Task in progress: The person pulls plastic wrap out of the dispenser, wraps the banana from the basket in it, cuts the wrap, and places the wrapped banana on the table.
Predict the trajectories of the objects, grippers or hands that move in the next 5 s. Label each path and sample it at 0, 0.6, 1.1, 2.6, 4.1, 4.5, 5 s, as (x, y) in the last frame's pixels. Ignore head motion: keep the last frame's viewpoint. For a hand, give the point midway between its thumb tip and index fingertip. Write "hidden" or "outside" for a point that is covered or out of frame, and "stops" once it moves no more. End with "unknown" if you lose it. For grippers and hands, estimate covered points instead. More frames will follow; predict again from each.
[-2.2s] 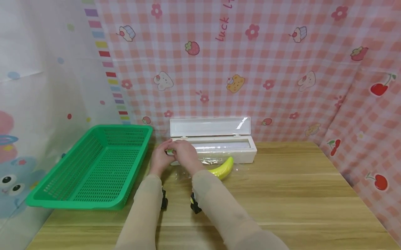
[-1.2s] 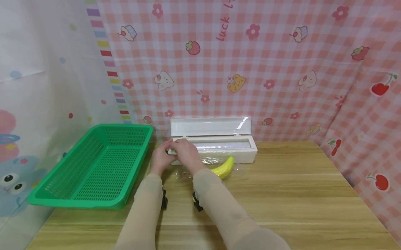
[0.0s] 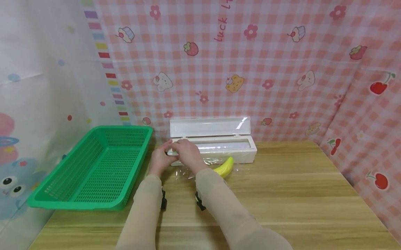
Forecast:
right hand: (173, 149) (175, 150) (182, 151) (194, 150) (207, 149) (209, 149) (210, 149)

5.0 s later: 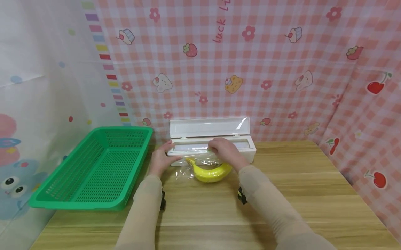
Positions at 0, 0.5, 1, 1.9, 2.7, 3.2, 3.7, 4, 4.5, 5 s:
right hand: (210, 149) (211, 149) (213, 149) (219, 149) (226, 148) (229, 148) (231, 148) (232, 148) (234, 148) (237, 148)

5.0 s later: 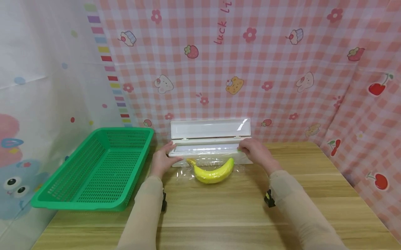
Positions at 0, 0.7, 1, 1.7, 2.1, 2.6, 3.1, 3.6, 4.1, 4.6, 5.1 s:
right hand: (238, 149) (244, 149) (245, 149) (246, 149) (247, 149) (247, 149) (247, 149) (252, 149) (253, 150) (253, 150) (250, 149)

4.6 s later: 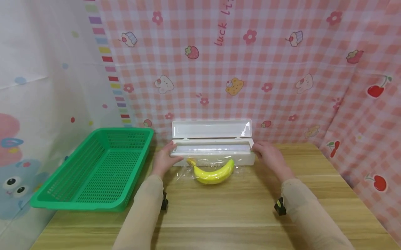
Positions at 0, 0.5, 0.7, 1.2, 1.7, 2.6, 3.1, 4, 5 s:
yellow banana bunch: (213, 176) (213, 176) (213, 176) (213, 176) (213, 176) (213, 176) (213, 176) (215, 177) (221, 178)
clear plastic wrap sheet: (211, 167) (211, 167) (211, 167) (211, 167) (212, 166) (212, 166) (213, 166) (216, 168) (220, 173)
left hand: (180, 149) (182, 152) (183, 153) (184, 154) (185, 155) (186, 155) (196, 157) (208, 161) (216, 175)
right hand: (252, 151) (249, 150) (248, 149) (243, 152) (239, 153) (240, 153) (241, 155) (240, 156) (244, 159)

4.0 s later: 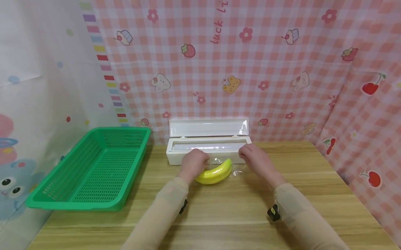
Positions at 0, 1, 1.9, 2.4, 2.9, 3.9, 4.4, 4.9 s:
yellow banana bunch: (212, 176) (218, 176) (218, 181) (218, 185) (216, 188) (215, 187) (214, 186) (211, 188)
clear plastic wrap sheet: (213, 167) (218, 172) (219, 178) (220, 183) (218, 186) (219, 187) (217, 188) (213, 189)
left hand: (205, 160) (213, 174) (213, 181) (212, 184) (209, 184) (212, 186) (209, 187) (206, 190)
right hand: (237, 154) (241, 158) (237, 175) (234, 173) (228, 179) (220, 189) (217, 190) (215, 188)

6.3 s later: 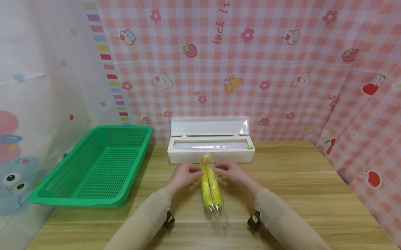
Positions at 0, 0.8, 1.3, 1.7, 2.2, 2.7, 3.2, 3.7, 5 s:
yellow banana bunch: (211, 187) (211, 190) (211, 192) (212, 194) (213, 194) (213, 196) (214, 199) (214, 203) (216, 204)
clear plastic wrap sheet: (212, 189) (212, 190) (213, 192) (213, 194) (214, 194) (215, 195) (216, 198) (217, 200) (220, 203)
left hand: (202, 169) (204, 170) (205, 171) (206, 170) (208, 170) (210, 173) (210, 177) (209, 182) (215, 196)
right hand: (213, 167) (210, 169) (211, 169) (212, 168) (213, 169) (215, 171) (217, 178) (216, 182) (217, 183)

